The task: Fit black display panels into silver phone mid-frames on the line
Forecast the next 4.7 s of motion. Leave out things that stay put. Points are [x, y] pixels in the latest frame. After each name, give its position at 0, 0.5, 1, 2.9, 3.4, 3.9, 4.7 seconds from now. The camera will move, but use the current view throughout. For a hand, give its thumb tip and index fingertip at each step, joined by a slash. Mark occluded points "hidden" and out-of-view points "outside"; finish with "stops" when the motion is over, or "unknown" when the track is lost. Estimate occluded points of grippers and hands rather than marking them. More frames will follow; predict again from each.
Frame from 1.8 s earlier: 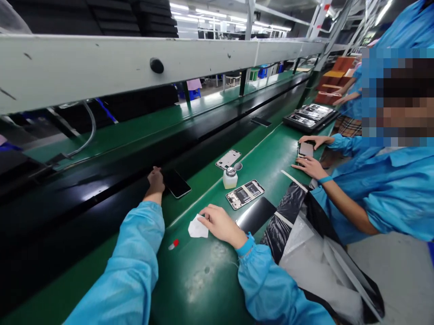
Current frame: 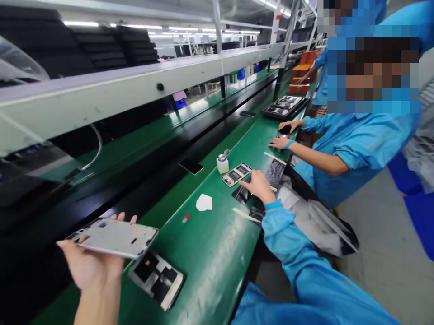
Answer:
silver phone mid-frame: [112, 237] [91, 322] outside hidden outside outside outside
black display panel: [242, 192] [245, 191] [239, 191] hidden [46, 273] [105, 259] [188, 238]
left hand: [57, 234]/[105, 219] [36, 297]/[112, 246] [67, 273]/[130, 249] unknown
right hand: [238, 183]/[244, 177] [250, 180]/[255, 178] [242, 175]/[247, 173] [185, 219]/[194, 219] [194, 220]/[199, 218] [156, 231]/[155, 244] [195, 233]/[187, 241]

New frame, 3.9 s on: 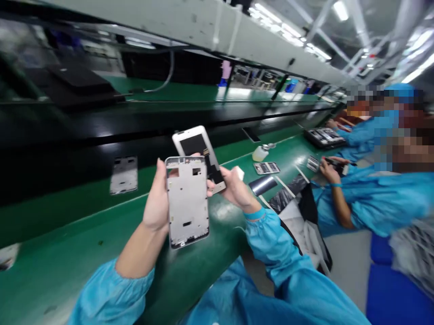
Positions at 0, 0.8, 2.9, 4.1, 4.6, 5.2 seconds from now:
silver phone mid-frame: [187, 201] [189, 213] [180, 234] [159, 191] [160, 193] [176, 205]
black display panel: [199, 158] [227, 186] [233, 180] [222, 182] [220, 183] [208, 193]
left hand: [163, 159]/[204, 161] [140, 166]/[193, 160] [127, 187]/[200, 167] [92, 156]/[144, 143] [90, 153]/[147, 143] [166, 196]/[165, 164]
right hand: [220, 164]/[206, 175] [232, 186]/[218, 189] [235, 198]/[224, 189] [230, 239]/[217, 186] [224, 259]/[217, 195] [211, 244]/[203, 190]

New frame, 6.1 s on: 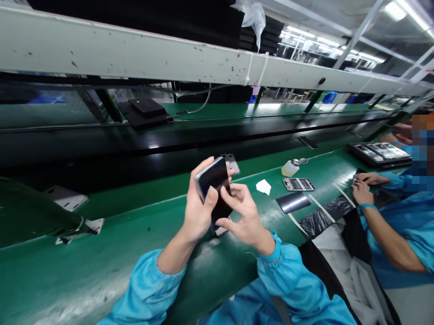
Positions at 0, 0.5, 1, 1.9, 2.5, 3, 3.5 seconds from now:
silver phone mid-frame: [214, 194] [228, 222] [231, 219] [199, 201] [222, 207] [228, 208] [218, 205]
black display panel: [217, 192] [233, 223] [234, 219] [203, 199] [220, 207] [228, 209] [222, 211]
left hand: [209, 185]/[210, 161] [209, 190]/[238, 189] [214, 183]/[234, 186] [160, 170]/[193, 168] [203, 165]/[197, 190] [228, 188]/[217, 191] [233, 201]/[224, 201]
right hand: [212, 229]/[215, 192] [249, 188]/[235, 212] [246, 194]/[230, 204] [204, 253]/[205, 257] [218, 236]/[216, 238] [222, 248]/[218, 253] [254, 183]/[258, 181]

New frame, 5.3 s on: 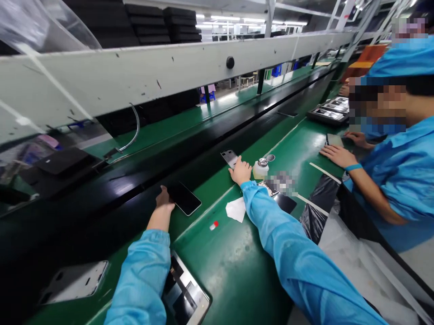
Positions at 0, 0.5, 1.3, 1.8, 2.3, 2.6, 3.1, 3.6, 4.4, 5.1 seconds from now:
silver phone mid-frame: [184, 199] [191, 192] hidden hidden hidden hidden hidden hidden hidden hidden
black display panel: [184, 199] [189, 207] stops
silver phone mid-frame: [231, 159] [217, 164] [124, 266] [142, 281] [180, 320] [168, 320] outside outside outside [166, 280]
black display panel: [285, 202] [285, 202] [273, 204] [278, 210] [216, 236] [199, 236] [240, 248] [251, 239] [178, 236] [172, 221]
small film with red tab: hidden hidden hidden hidden hidden hidden hidden [243, 206] [158, 220] [202, 222]
right hand: [230, 170]/[241, 157] [222, 174]/[229, 162] [274, 204]/[286, 192] [278, 204]/[291, 208] [239, 268]/[226, 268] [212, 304]/outside [254, 253]/[255, 232] [230, 185]/[229, 217] [167, 220]/[173, 207] [159, 233]/[177, 230]

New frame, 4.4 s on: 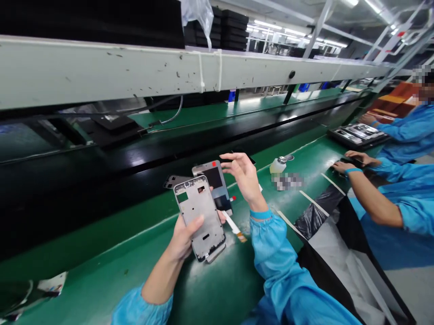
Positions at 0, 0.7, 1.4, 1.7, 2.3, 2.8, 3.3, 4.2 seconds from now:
silver phone mid-frame: [200, 218] [210, 205] [180, 194] [180, 193] [160, 199] [133, 231] [140, 224] [104, 216]
black display panel: [214, 187] [209, 178] [175, 168] [176, 165] [180, 170] [205, 166] [225, 161] [181, 190]
small film with red tab: [214, 164] [227, 186] [234, 198] stops
left hand: [204, 214]/[214, 192] [223, 215]/[211, 185] [203, 204]/[191, 191] [202, 205]/[192, 189] [167, 193]/[175, 173] [88, 229]/[168, 182] [79, 215]/[168, 189] [52, 224]/[49, 177]
right hand: [230, 160]/[223, 160] [223, 166]/[226, 173] [233, 198]/[238, 198] [231, 198]/[238, 198] [204, 174]/[199, 194] [221, 163]/[195, 172] [234, 177]/[211, 168] [196, 227]/[184, 187]

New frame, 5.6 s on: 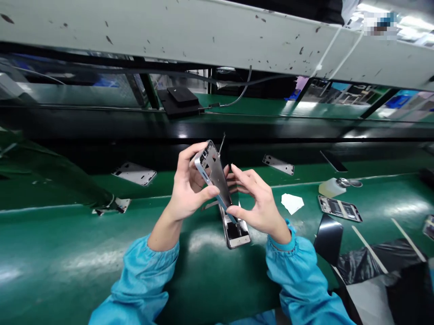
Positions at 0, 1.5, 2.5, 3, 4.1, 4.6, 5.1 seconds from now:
silver phone mid-frame: [216, 181] [233, 202] [208, 185] [191, 178] [255, 164] [278, 158] hidden
black display panel: [224, 162] [223, 203] [209, 185] [196, 176] [251, 164] [277, 158] [283, 169]
left hand: [218, 187]/[204, 148] [218, 161]/[235, 170] [187, 143]/[206, 152] [141, 143]/[173, 144] [247, 125]/[253, 138] [289, 141]/[281, 139] [308, 161]/[313, 142]
right hand: [225, 211]/[228, 166] [253, 164]/[230, 182] [224, 186]/[227, 204] [209, 205]/[226, 224] [315, 217]/[319, 211] [310, 228]/[325, 217] [310, 236]/[323, 215]

